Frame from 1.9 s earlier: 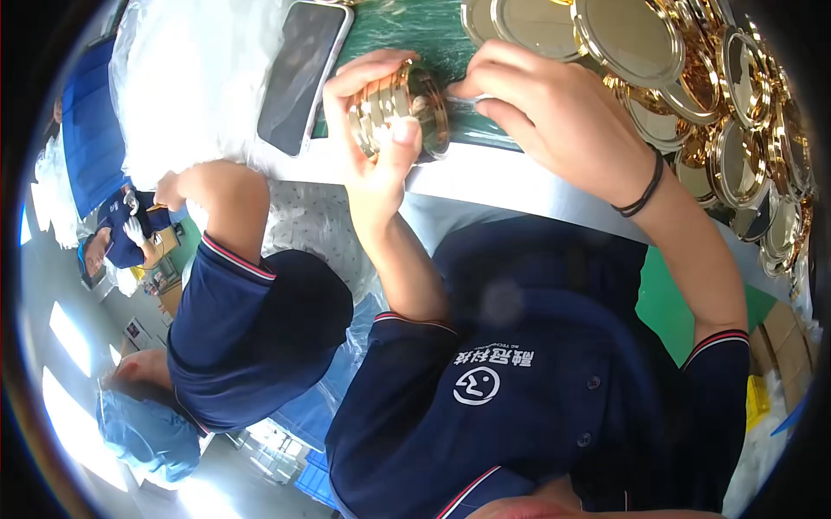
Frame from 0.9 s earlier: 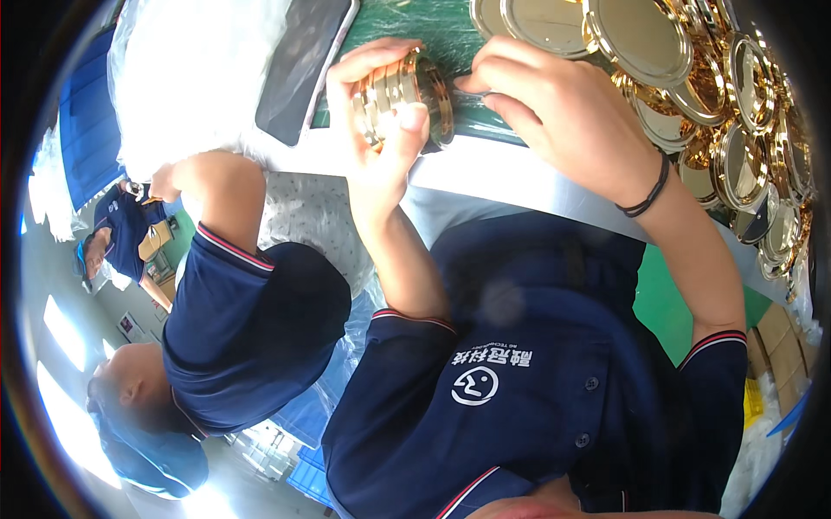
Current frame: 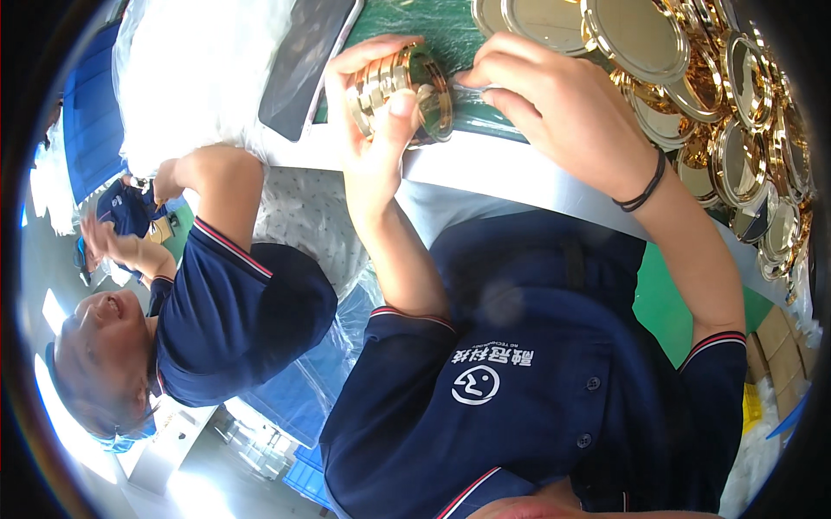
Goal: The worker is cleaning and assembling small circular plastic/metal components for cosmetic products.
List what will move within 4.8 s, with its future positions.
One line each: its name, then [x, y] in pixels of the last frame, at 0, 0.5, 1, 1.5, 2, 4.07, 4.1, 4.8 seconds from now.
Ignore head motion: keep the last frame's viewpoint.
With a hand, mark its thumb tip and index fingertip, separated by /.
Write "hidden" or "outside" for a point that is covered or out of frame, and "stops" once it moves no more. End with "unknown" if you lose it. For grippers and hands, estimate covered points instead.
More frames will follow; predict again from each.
stack of round gold lids: [395, 95] [399, 95] [387, 103] [389, 100] [392, 101] [393, 117] [393, 117] [390, 100]
round gold lid: [431, 92] [437, 92] [425, 100] [426, 96] [430, 97] [430, 109] [430, 110] [425, 88]
slim metal hand tool: [483, 87] [493, 90] [481, 95] [488, 92] [484, 90] [493, 57] stops
left hand: [409, 90]/[384, 43] [414, 85]/[386, 44] [394, 96]/[384, 54] [400, 91]/[386, 50] [412, 91]/[384, 52] [448, 168]/[395, 58] [447, 166]/[392, 59] [451, 131]/[385, 54]
right hand: [495, 93]/[484, 84] [498, 96]/[486, 86] [486, 103]/[476, 93] [490, 99]/[479, 89] [491, 98]/[481, 88] [490, 60]/[471, 22] [489, 60]/[471, 23] [490, 68]/[468, 40]

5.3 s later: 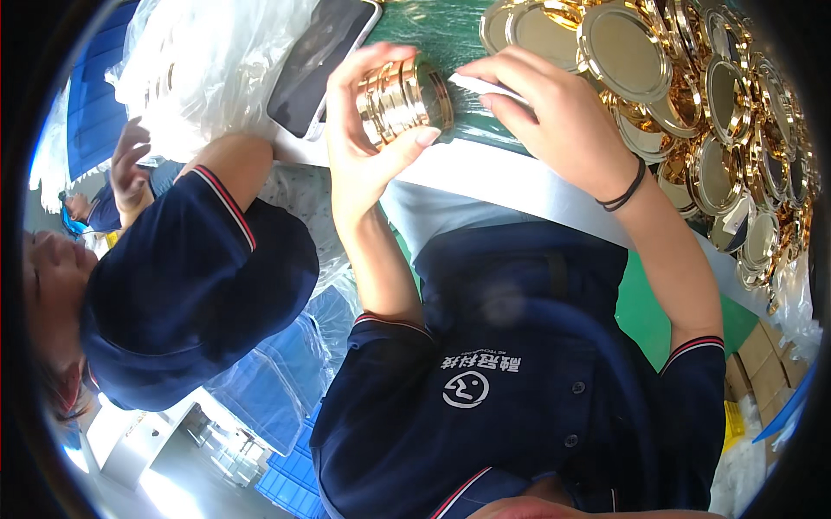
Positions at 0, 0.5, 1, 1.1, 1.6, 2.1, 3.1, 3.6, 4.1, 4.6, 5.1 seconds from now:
stack of round gold lids: [401, 100] [404, 107] [406, 99] [405, 99] [405, 100] [402, 101] [401, 101] [400, 102] [404, 126] [417, 119] [410, 111]
round gold lid: [435, 93] [439, 101] [439, 94] [438, 94] [437, 96] [434, 97] [433, 96] [434, 96] [431, 123] [441, 114] [471, 88]
slim metal hand tool: [492, 90] [477, 94] [475, 93] [475, 93] [476, 95] [473, 94] [478, 94] [494, 80] [517, 102] [520, 89] [556, 89]
left hand: [443, 133]/[393, 55] [444, 137]/[402, 60] [436, 121]/[401, 53] [436, 121]/[401, 53] [435, 121]/[400, 53] [430, 119]/[397, 54] [432, 118]/[399, 55] [425, 119]/[393, 55] [368, 159]/[385, 52] [381, 149]/[390, 52] [376, 130]/[389, 48]
right hand: [488, 98]/[473, 79] [483, 101]/[473, 89] [488, 101]/[476, 90] [488, 101]/[475, 90] [485, 103]/[474, 93] [482, 101]/[473, 91] [482, 103]/[474, 93] [484, 90]/[475, 63] [487, 93]/[476, 80] [478, 97]/[473, 65] [517, 61]/[493, 49]

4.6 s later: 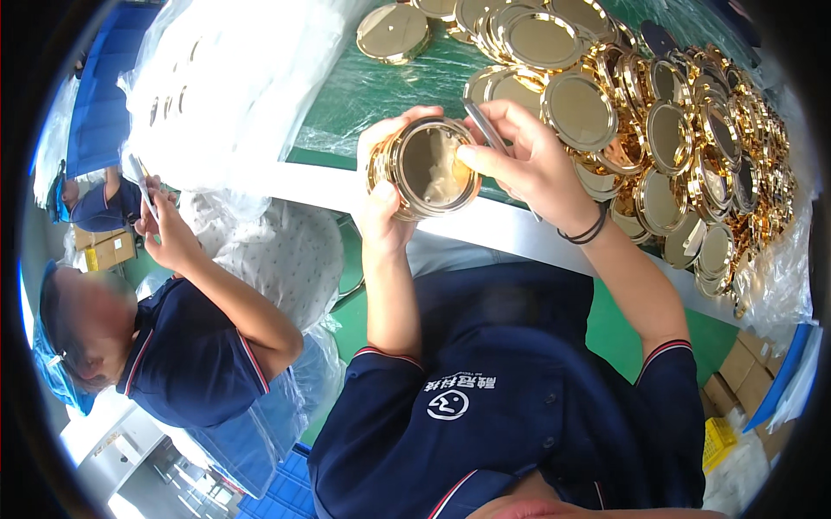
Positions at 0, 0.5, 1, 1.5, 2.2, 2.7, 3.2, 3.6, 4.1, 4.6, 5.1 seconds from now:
stack of round gold lids: [418, 169] [410, 162] [417, 161] [414, 158] [405, 160] [410, 171] [422, 166] [433, 156] [421, 165] [405, 151] [417, 161]
round gold lid: [436, 166] [462, 146] [641, 41] [647, 48] hidden hidden hidden hidden hidden hidden hidden
slim metal hand tool: [497, 147] [525, 146] [696, 110] [681, 86] [493, 147] [486, 154] [505, 169] [511, 173] [502, 181] [509, 162] [487, 157]
left hand: [391, 191]/[398, 112] [385, 175]/[394, 107] [381, 170]/[394, 108] [372, 168]/[389, 107] [329, 145]/[394, 94] [329, 149]/[410, 93] [343, 184]/[377, 87] [491, 212]/[365, 98] [473, 235]/[383, 112] [434, 185]/[372, 106] [452, 196]/[414, 120]
right hand: [465, 153]/[461, 126] [497, 126]/[479, 115] [702, 69]/[673, 43] [655, 79]/[639, 66] [463, 159]/[469, 154] [451, 170]/[471, 161] [458, 161]/[483, 159] [473, 150]/[490, 163] [465, 164]/[474, 171] [495, 128]/[472, 140] [479, 159]/[475, 142]

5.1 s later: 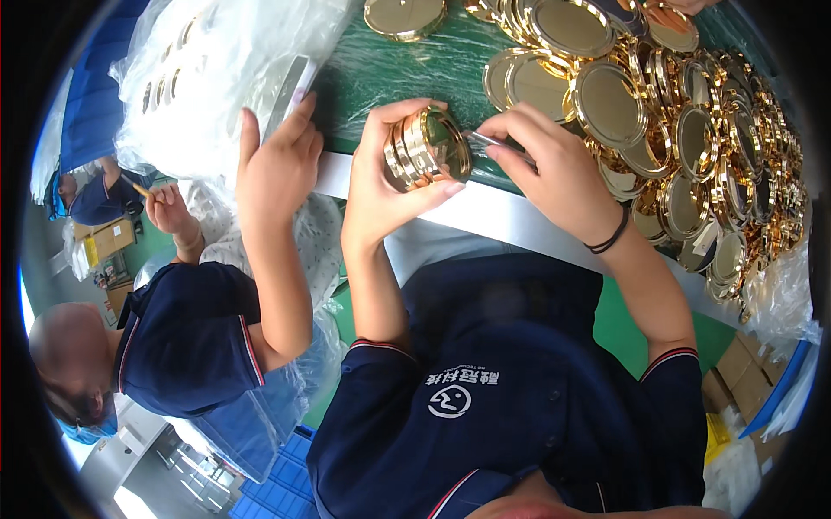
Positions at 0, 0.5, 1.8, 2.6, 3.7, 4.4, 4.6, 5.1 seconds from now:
stack of round gold lids: [426, 149] [428, 155] [429, 154] [429, 151] hidden [425, 154] [418, 144] [406, 197]
slim metal hand tool: [503, 147] [504, 155] [490, 150] [494, 147] [499, 149] [492, 146] [498, 130] [507, 136]

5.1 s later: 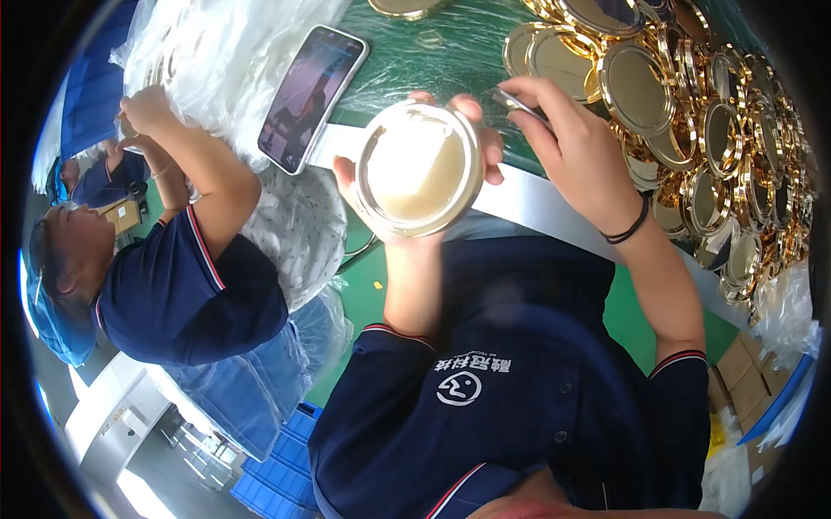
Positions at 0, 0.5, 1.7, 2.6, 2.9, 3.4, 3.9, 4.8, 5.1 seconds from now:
stack of round gold lids: [418, 169] [469, 193] [518, 246] [493, 158] [497, 155] [492, 160] [488, 164] [497, 148] [503, 145]
slim metal hand tool: [527, 112] [530, 102] [547, 165] [551, 133] [557, 136] [554, 137] [552, 143] [557, 142] [564, 162]
left hand: [315, 182]/[424, 92] [384, 137]/[521, 117] [442, 160]/[552, 156] outside outside outside outside [511, 257]/[450, 135] [546, 213]/[453, 54]
right hand: [516, 116]/[511, 87] [523, 113]/[504, 77] [524, 232]/[499, 182] [509, 126]/[494, 98] [516, 129]/[498, 101] [509, 130]/[492, 101] [506, 131]/[491, 102] [522, 119]/[499, 105] [535, 106]/[514, 122]

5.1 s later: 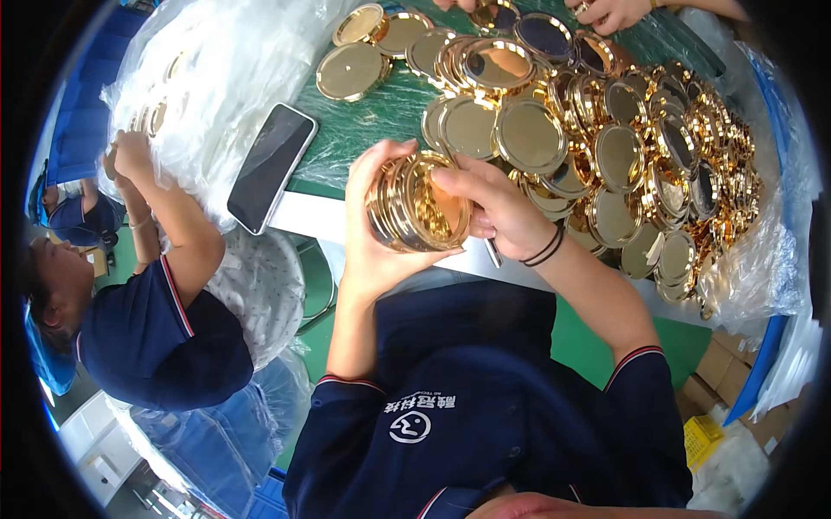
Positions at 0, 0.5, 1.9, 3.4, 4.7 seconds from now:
stack of round gold lids: [418, 201] [391, 201] [380, 190] stops
slim metal hand tool: [470, 208] [456, 183] [433, 176] [423, 179] [423, 177]
left hand: [464, 253]/[374, 132] [435, 249]/[357, 153] [420, 220]/[370, 149] stops
right hand: [440, 166]/[429, 181] [427, 173]/[423, 163] [428, 184]/[425, 169] stops

